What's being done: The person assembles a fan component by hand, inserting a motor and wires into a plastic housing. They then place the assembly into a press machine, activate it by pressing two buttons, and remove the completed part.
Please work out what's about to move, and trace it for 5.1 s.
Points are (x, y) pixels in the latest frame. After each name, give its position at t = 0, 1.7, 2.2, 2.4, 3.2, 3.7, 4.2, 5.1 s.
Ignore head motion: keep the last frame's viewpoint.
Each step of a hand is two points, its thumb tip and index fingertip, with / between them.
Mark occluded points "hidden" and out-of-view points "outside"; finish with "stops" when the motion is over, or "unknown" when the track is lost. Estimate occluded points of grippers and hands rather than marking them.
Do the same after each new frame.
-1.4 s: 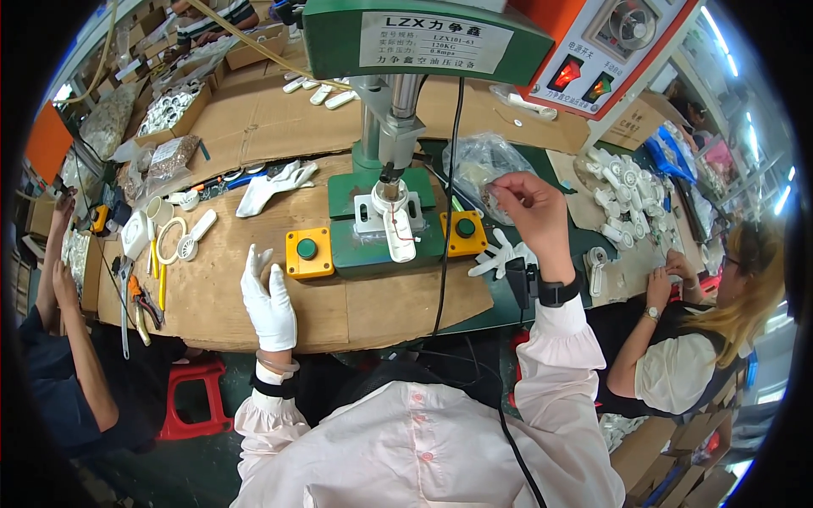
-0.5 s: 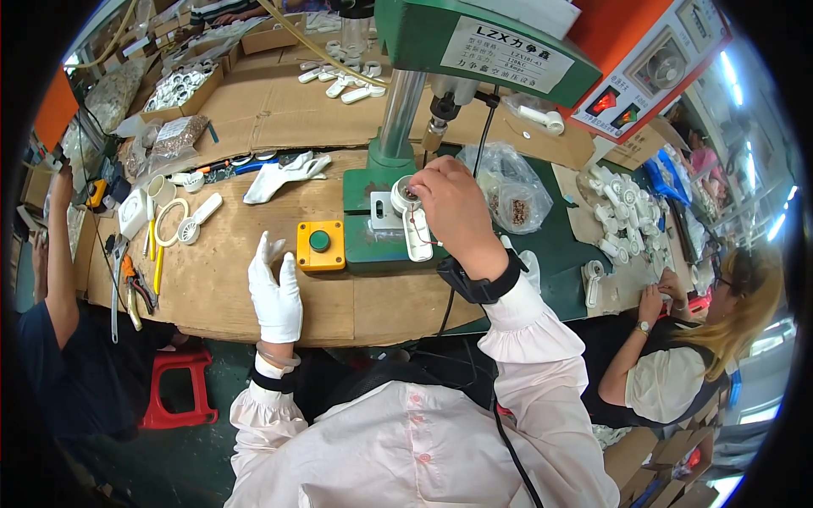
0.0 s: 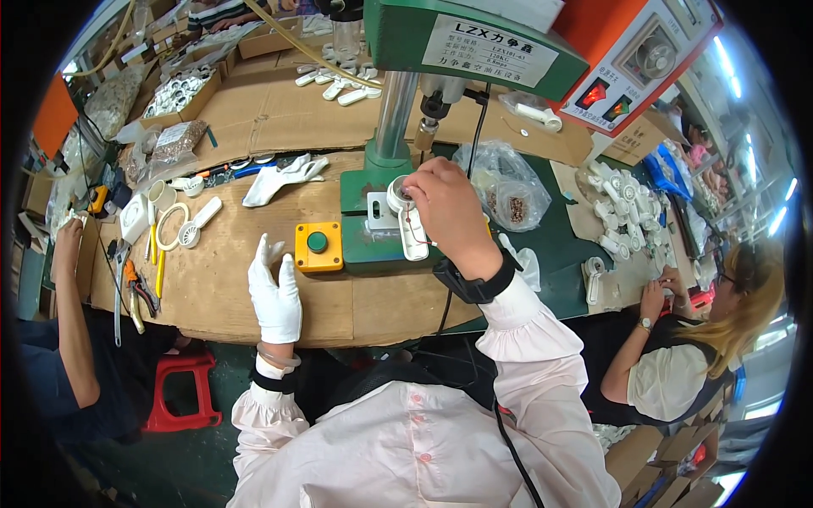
white plastic fan housing with motor: (409, 217) (409, 217) (411, 213) (411, 213) (405, 211) (317, 131) (328, 120) (351, 101)
white plastic fan housing with motor: (592, 277) (592, 277) (592, 277) (592, 277) (592, 277) (592, 277) (592, 277) (498, 268)
right hand: (412, 189)/(409, 181) (490, 301)/(493, 290) (488, 299)/(489, 290) (486, 298)/(487, 291) (485, 298)/(485, 291) (484, 298)/(484, 292) (545, 297)/(554, 287) (500, 295)/(538, 258)

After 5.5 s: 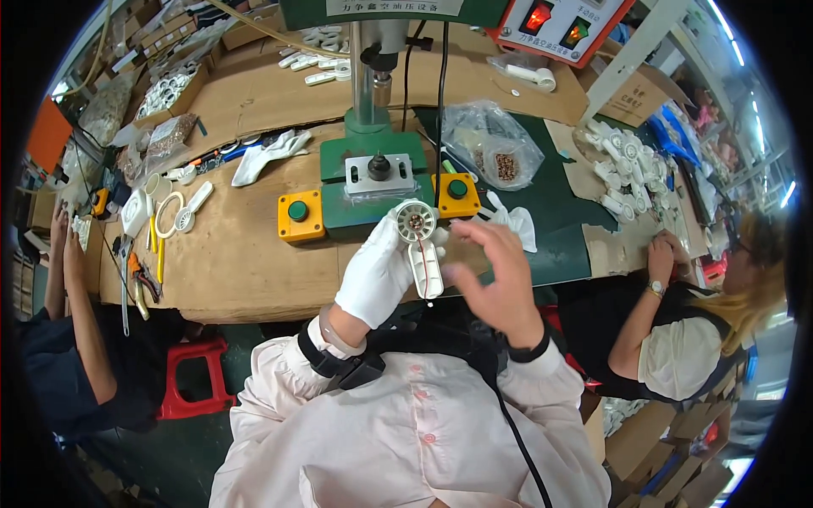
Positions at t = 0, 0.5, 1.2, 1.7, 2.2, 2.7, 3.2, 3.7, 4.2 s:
white plastic fan housing with motor: (420, 245) (417, 253) (418, 252) (410, 243) (386, 171) (386, 177) stops
left hand: (387, 219)/(418, 207) (393, 227)/(418, 214) (392, 223)/(420, 211) (381, 216)/(409, 204) (366, 179)/(390, 161) (372, 183)/(393, 171) (309, 232)/(287, 203) (297, 243)/(279, 216) (275, 253)/(256, 231)
right hand: (450, 268)/(459, 222) (434, 239)/(424, 225) (425, 239)/(422, 225) (424, 231)/(412, 180) (392, 167)/(393, 118) (392, 169)/(384, 126) (472, 210)/(470, 179) (502, 214)/(504, 191) (509, 192)/(513, 189)

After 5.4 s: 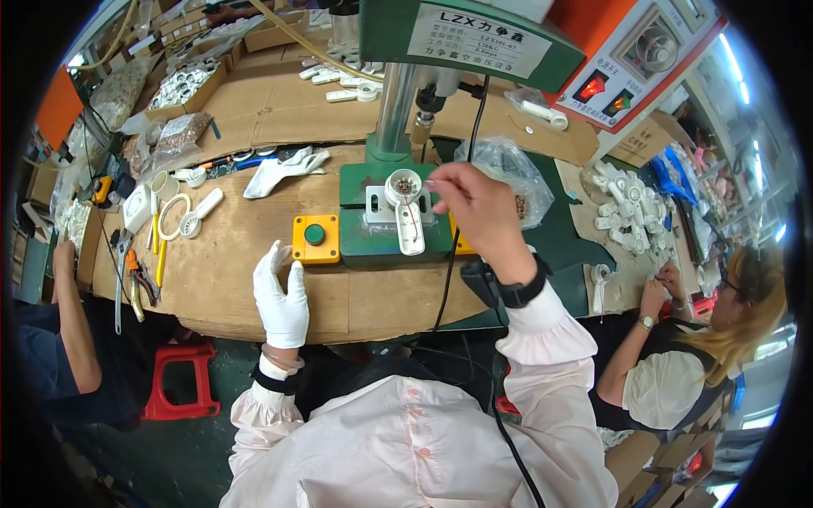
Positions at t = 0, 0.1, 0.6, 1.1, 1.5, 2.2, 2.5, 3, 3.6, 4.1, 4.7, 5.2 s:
white plastic fan housing with motor: (406, 210) (406, 210) (406, 210) (406, 210) (406, 210) (406, 210) (408, 213) (410, 212) (409, 206) (312, 121) (358, 89) hidden
small copper bushing: (427, 183) (412, 176) (402, 183) hidden hidden hidden hidden hidden hidden hidden hidden hidden
left hand: (293, 268)/(276, 243) (295, 267)/(278, 243) (295, 267)/(278, 244) (314, 267)/(294, 236) (327, 263)/(314, 230) (373, 249)/(398, 238) (381, 226)/(411, 219) (403, 232)/(418, 225) (406, 237)/(414, 229) (301, 157)/(302, 154) (354, 104)/(353, 102) (327, 87)/(334, 92)
right hand: (440, 186)/(435, 178) (421, 177)/(421, 169) (411, 183)/(411, 177) (495, 241)/(491, 219) (482, 246)/(479, 226) (512, 281)/(515, 267) (512, 281)/(515, 268) unknown

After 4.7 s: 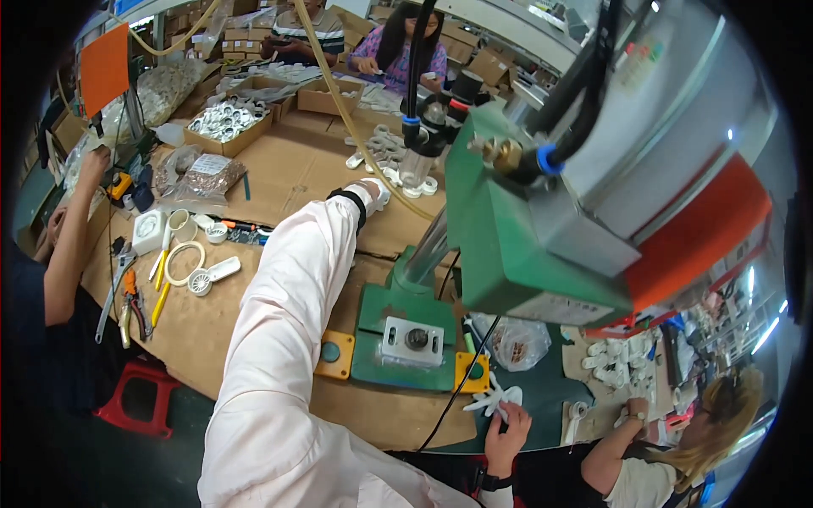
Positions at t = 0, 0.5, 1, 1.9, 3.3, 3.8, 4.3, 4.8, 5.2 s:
white plastic fan housing with motor: (574, 420) (574, 420) (575, 415) (437, 422) (429, 425) (418, 412) (418, 349) stops
left hand: (377, 202)/(375, 199) (355, 178)/(360, 183) (241, 268)/(265, 246) (408, 395)/(445, 390) (406, 397)/(430, 383) (398, 387)/(425, 376) (399, 349)/(429, 339) (389, 360)/(414, 350) (322, 370)/(319, 342)
right hand: (496, 415)/(501, 404) (494, 414)/(500, 408) (565, 414)/(592, 405) (442, 434)/(464, 406) (435, 410)/(437, 397) (432, 409)/(435, 377) (426, 335)/(433, 296) (447, 343)/(456, 306) (472, 385)/(477, 365)

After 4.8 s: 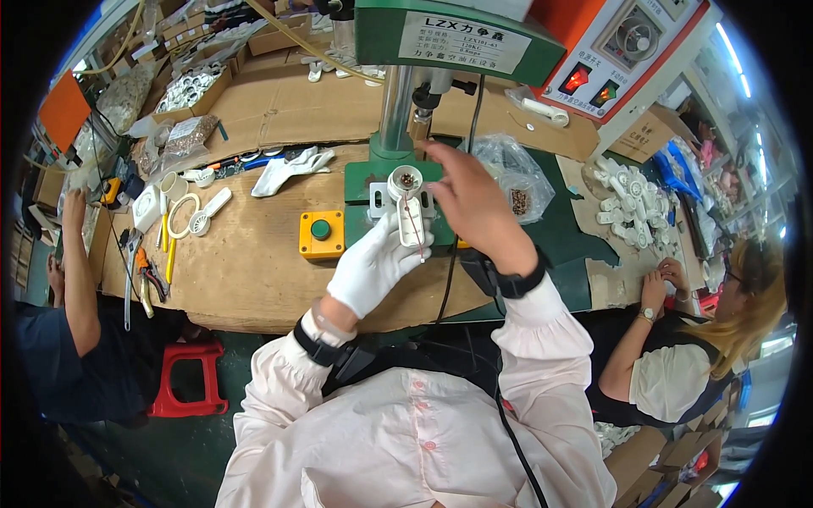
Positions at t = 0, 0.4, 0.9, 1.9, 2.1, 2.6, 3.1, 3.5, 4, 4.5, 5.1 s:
small copper bushing: hidden hidden hidden (523, 196) (515, 188) (411, 174) (404, 177) hidden hidden hidden hidden
left hand: (383, 220)/(409, 209) (323, 250)/(313, 220) (296, 262)/(275, 238) (287, 262)/(269, 237) (290, 262)/(268, 237) (296, 261)/(272, 236) unknown
right hand: (436, 190)/(433, 149) (480, 242)/(479, 217) (509, 270)/(509, 250) (526, 200)/(522, 193) (521, 195)/(519, 189) (420, 174)/(420, 170) (410, 176)/(411, 174) (484, 213)/(481, 188) (472, 248)/(473, 219) (502, 278)/(507, 260) (505, 277)/(508, 261)

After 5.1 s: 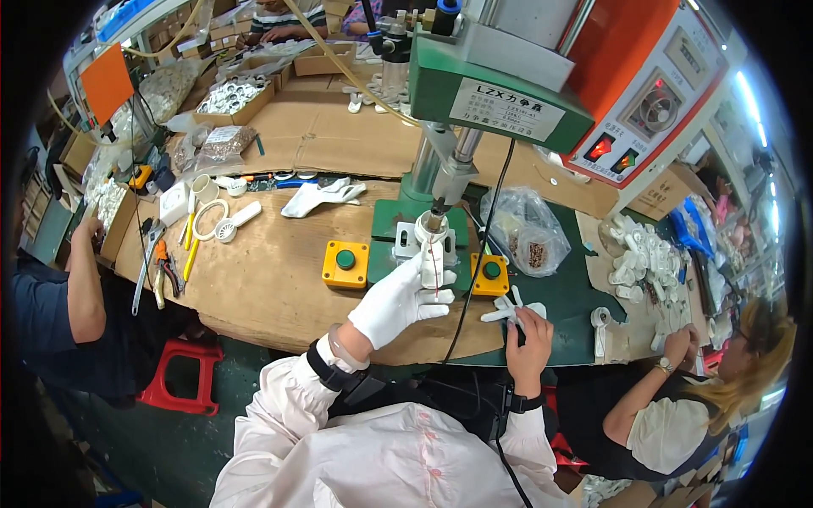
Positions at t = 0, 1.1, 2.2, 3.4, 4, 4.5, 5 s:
white plastic fan housing with motor: (432, 249) (395, 228) hidden hidden hidden hidden hidden
white plastic fan housing with motor: (600, 330) (600, 330) (594, 324) (450, 320) (431, 301) (434, 306) (437, 248)
left hand: (415, 257)/(441, 257) (392, 251)/(400, 241) (304, 142)/(315, 144) (424, 286)/(447, 271) (405, 271)/(425, 253) (408, 276)/(431, 263) (408, 257)/(436, 245)
right hand: (514, 326)/(519, 311) (510, 330)/(517, 316) (584, 339)/(610, 323) (475, 305)/(471, 290) (436, 358)/(446, 348) (454, 311)/(468, 288) (438, 239)/(452, 209)

